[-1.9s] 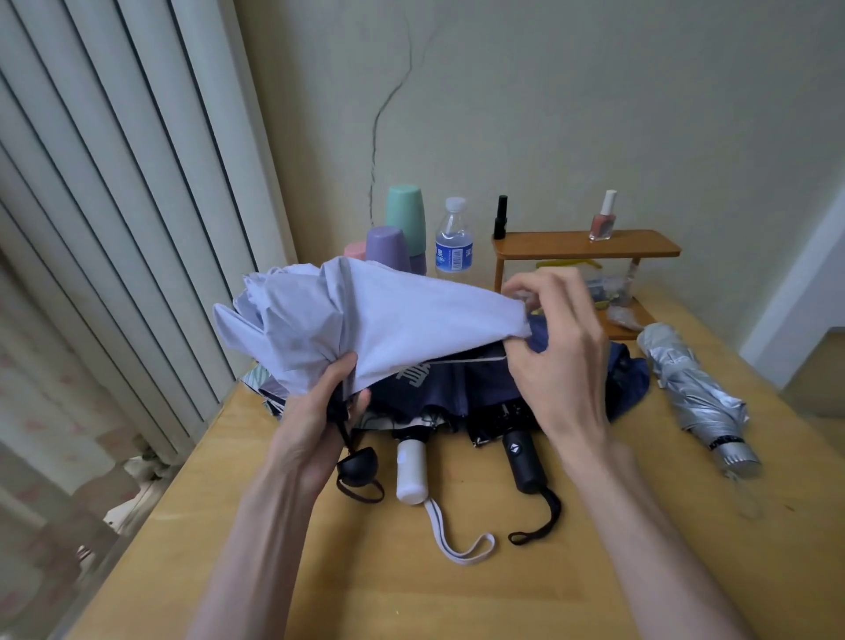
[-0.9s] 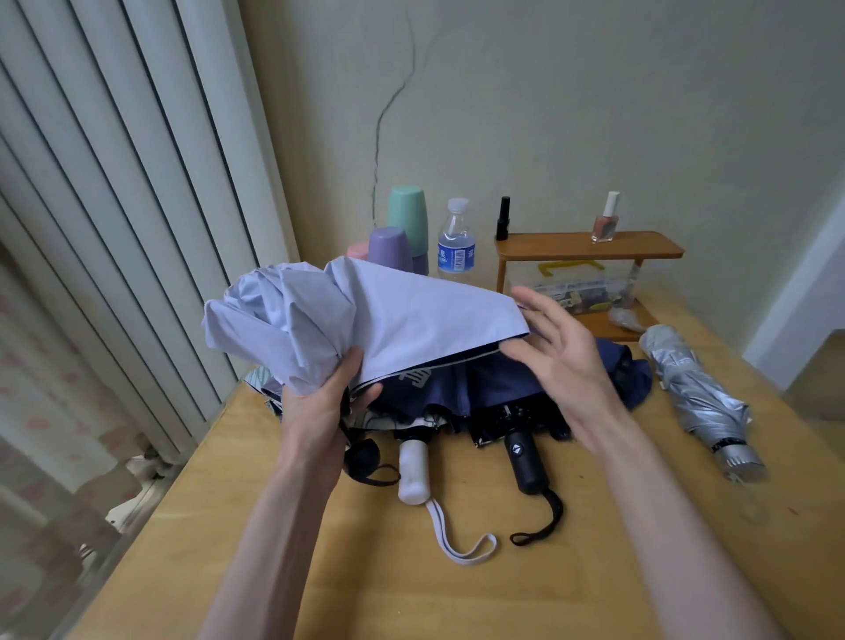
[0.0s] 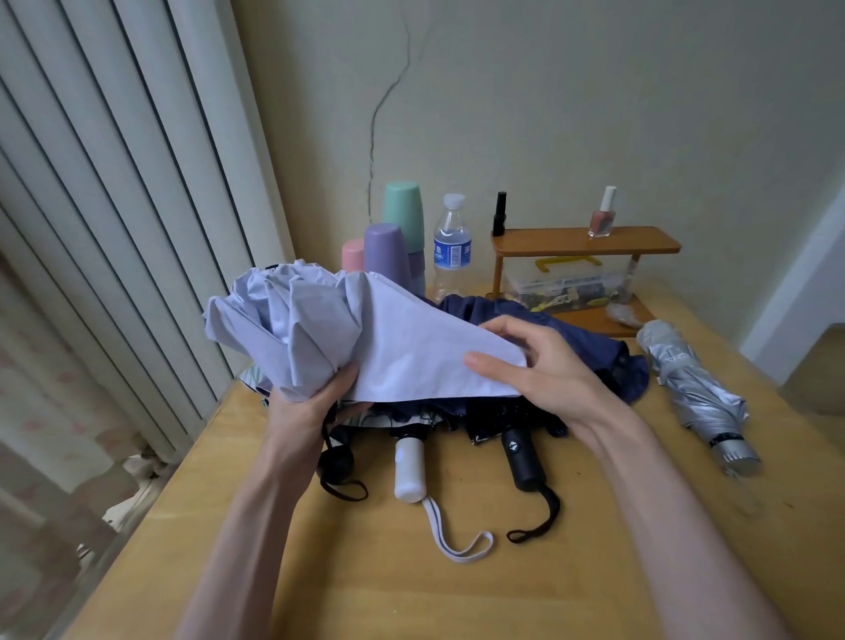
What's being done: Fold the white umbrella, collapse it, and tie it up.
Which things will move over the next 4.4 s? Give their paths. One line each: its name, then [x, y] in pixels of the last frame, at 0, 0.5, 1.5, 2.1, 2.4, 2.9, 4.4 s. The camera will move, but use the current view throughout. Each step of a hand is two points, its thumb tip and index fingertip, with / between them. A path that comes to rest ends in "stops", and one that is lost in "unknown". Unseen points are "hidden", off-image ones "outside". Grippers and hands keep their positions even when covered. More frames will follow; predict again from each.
white folding umbrella: [349, 337] [351, 329] [364, 332] [378, 330] [371, 328] [335, 314] [401, 327]
left hand: [354, 368]/[338, 342] [357, 358]/[340, 336] [368, 358]/[349, 356] [392, 360]/[375, 365] [422, 370]/[404, 363] [347, 334]/[388, 338] [448, 392]/[433, 345]
right hand: [467, 359]/[469, 353] [501, 346]/[503, 354] [516, 336]/[505, 333] [505, 319]/[510, 341] [327, 243]/[344, 275] [344, 254]/[339, 200] [382, 284]/[394, 263]

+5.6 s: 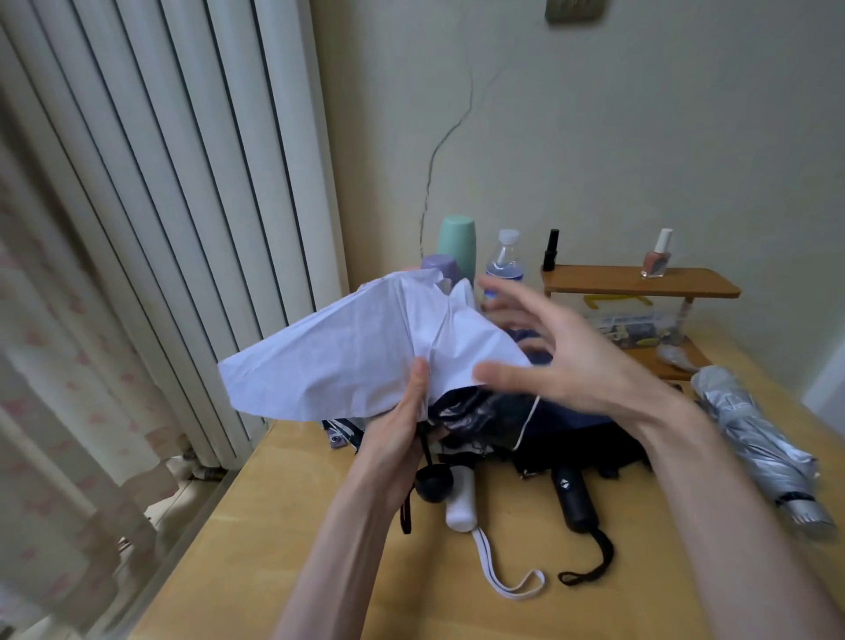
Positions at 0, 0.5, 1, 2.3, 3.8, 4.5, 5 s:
left hand: [431, 354]/[446, 369] [428, 359]/[431, 353] [422, 369]/[413, 363] [423, 390]/[412, 370] [403, 363]/[401, 362] [401, 365]/[400, 366] [441, 400]/[454, 390]
right hand: [469, 366]/[471, 283] [573, 354]/[563, 334] [584, 362]/[593, 344] [555, 376]/[537, 343] [583, 391]/[589, 381] [575, 353]/[573, 347] [471, 309]/[448, 299]

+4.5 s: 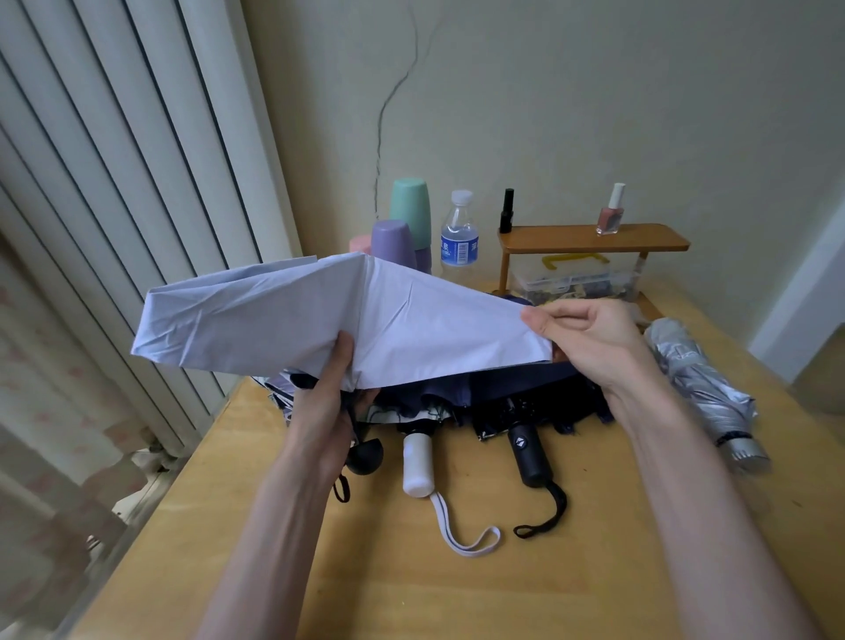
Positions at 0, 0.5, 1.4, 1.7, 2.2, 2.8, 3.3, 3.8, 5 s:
white folding umbrella: [354, 323] [343, 309] [370, 313] [379, 316] [373, 316] [378, 315] [361, 315] [358, 320] [359, 313]
left hand: [349, 335]/[352, 338] [382, 366]/[404, 357] [419, 353]/[429, 344] [422, 366]/[422, 357] [418, 369]/[417, 356] [430, 372]/[401, 327] [401, 355]/[407, 347] [372, 333]/[401, 340] [365, 325]/[374, 320]
right hand: [524, 311]/[523, 305] [399, 266]/[374, 256] [249, 232]/[261, 228] [337, 255]/[347, 258] [356, 259]/[357, 247] [383, 281]/[392, 249] [355, 248]/[370, 212] [425, 324]/[416, 306] [491, 334]/[466, 310]

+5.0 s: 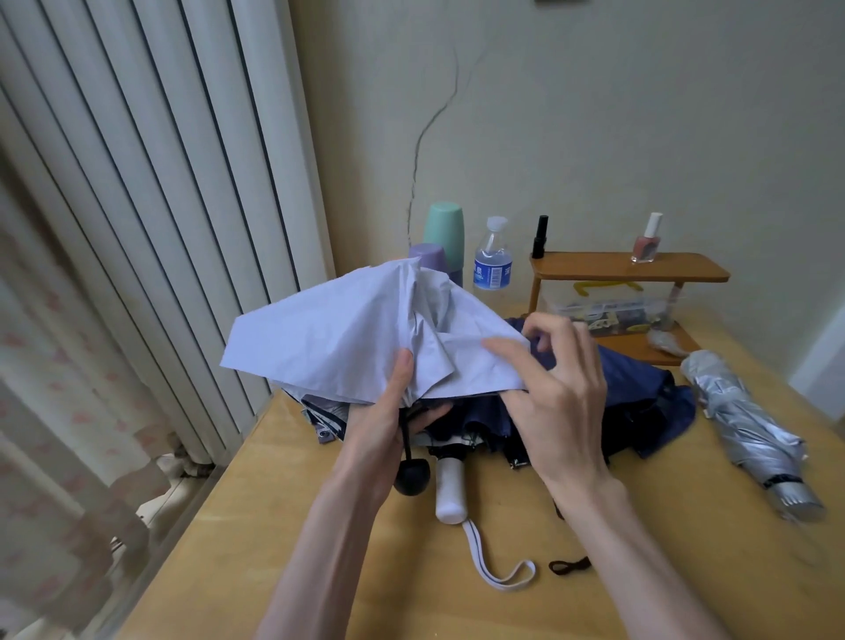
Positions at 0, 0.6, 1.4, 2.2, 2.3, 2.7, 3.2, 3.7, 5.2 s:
left hand: [406, 349]/[412, 343] [404, 353]/[405, 342] [418, 367]/[409, 358] [408, 371]/[405, 362] [407, 372]/[404, 361] [406, 376]/[409, 369] [398, 365]/[398, 355] [414, 379]/[415, 369] [409, 391]/[408, 374]
right hand: [530, 363]/[506, 338] [524, 358]/[501, 332] [541, 342]/[530, 326] [561, 339]/[570, 313] [575, 336]/[585, 314] [534, 342]/[541, 316] [545, 326]/[557, 299] [556, 324]/[555, 290] [547, 340]/[542, 339]

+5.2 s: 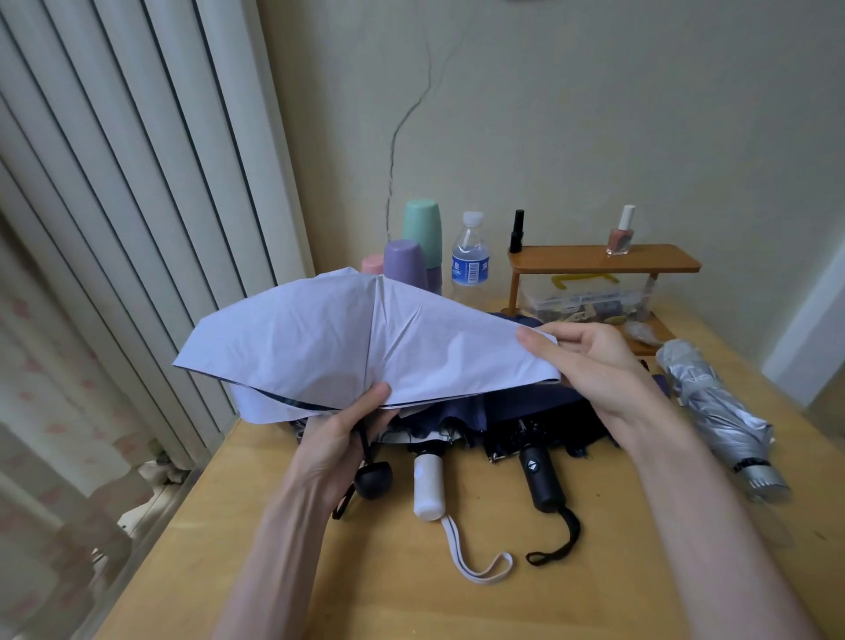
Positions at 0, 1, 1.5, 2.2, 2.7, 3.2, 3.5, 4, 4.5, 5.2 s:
white folding umbrella: [370, 343] [359, 336] [367, 341] [385, 338] [398, 331] [365, 332] [361, 333] [348, 338] [370, 334] [360, 334]
left hand: [384, 389]/[384, 371] [403, 362]/[410, 371] [415, 368]/[416, 383] [416, 361]/[429, 378] [442, 365]/[432, 379] [409, 360]/[405, 357] [386, 344]/[411, 358] [377, 339]/[388, 347] [395, 345]/[395, 344] [377, 342]/[376, 340]
right hand: [519, 334]/[515, 333] [241, 264]/[237, 233] [331, 285]/[349, 276] [345, 287]/[382, 283] [367, 276]/[400, 274] [366, 318]/[361, 246] [401, 306]/[372, 264] [434, 370]/[426, 305] [507, 356]/[520, 330] [540, 329]/[541, 312]

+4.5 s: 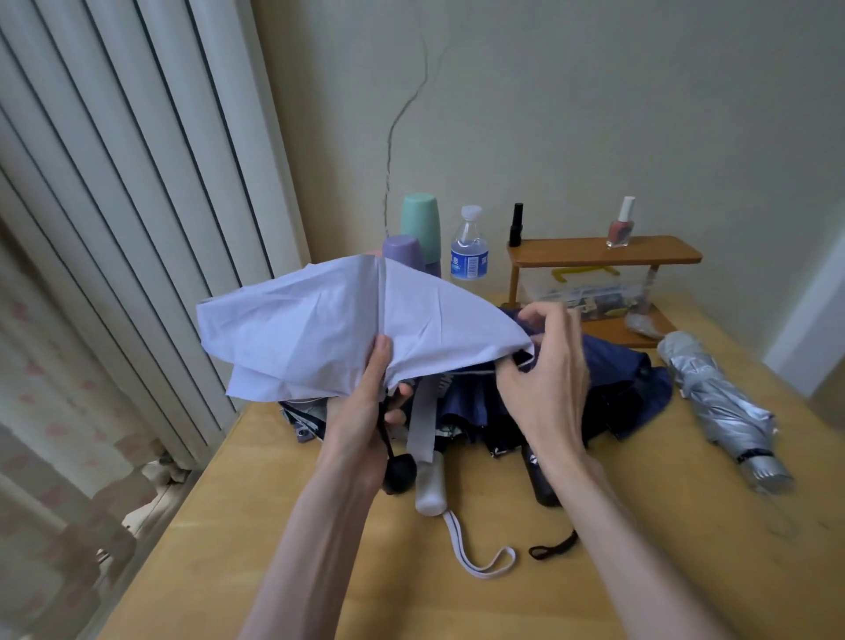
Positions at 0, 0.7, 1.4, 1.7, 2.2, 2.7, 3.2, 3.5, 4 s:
white folding umbrella: [370, 330] [359, 330] [358, 320] [342, 322] [355, 324] [358, 329] [374, 338] stops
left hand: [395, 341]/[395, 339] [376, 338]/[375, 336] [378, 337]/[376, 327] [352, 336]/[367, 343] [389, 350]/[374, 333] [364, 343]/[374, 345] [387, 352]/[388, 352] [389, 354]/[393, 357] [383, 358]/[387, 358]
right hand: [508, 350]/[521, 323] [541, 322]/[542, 305] [535, 317]/[559, 327] [535, 342]/[521, 305] [570, 336]/[567, 313] [520, 376]/[512, 323] [515, 368]/[505, 370] [544, 335]/[542, 345] [554, 328]/[554, 312]

